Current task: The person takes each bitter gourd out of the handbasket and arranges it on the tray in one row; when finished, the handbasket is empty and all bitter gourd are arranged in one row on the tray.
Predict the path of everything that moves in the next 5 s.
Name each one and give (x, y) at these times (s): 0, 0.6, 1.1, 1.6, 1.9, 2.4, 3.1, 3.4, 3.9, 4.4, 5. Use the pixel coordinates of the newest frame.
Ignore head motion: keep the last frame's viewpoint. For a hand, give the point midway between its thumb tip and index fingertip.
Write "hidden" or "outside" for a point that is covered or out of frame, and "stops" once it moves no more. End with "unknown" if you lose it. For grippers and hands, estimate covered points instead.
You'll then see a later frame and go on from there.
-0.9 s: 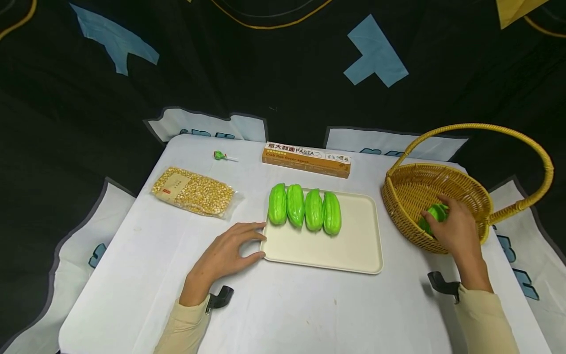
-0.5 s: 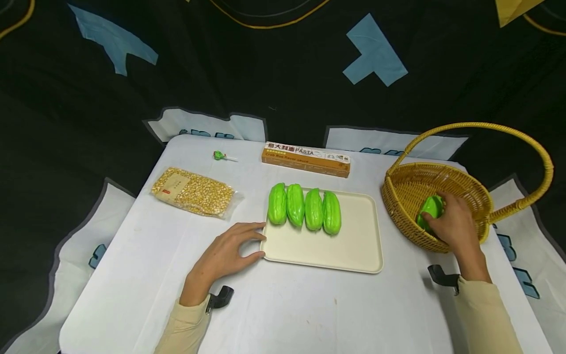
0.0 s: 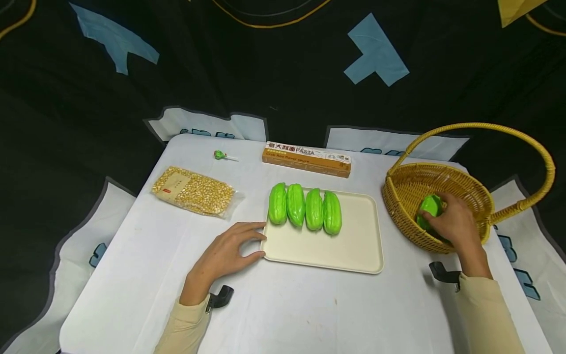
green bitter gourd: (429, 211) (425, 209) (427, 202) (427, 197) (426, 196) (403, 200) (368, 212) (357, 216) (352, 217) stops
right hand: (421, 203) (415, 202) (416, 196) (416, 192) (415, 191) (392, 196) (357, 207) (347, 209) (341, 210) (340, 208) (351, 210)

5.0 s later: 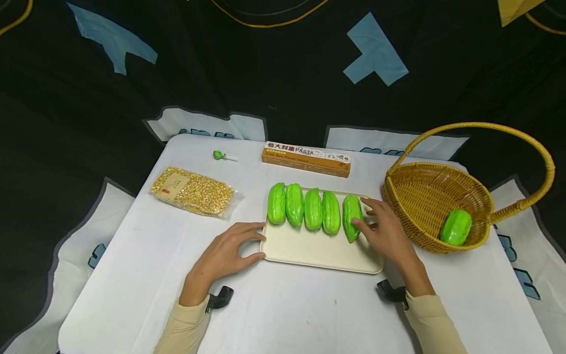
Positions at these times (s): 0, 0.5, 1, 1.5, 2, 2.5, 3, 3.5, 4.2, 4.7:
green bitter gourd: (455, 228) (455, 228) (454, 226) (452, 225) (450, 223) (448, 222) (444, 221) (440, 213) (430, 206) (402, 207)
right hand: (350, 209) (376, 205) (414, 203) (436, 204) (436, 207) (439, 209) (434, 214) (431, 205) (421, 194) (393, 199)

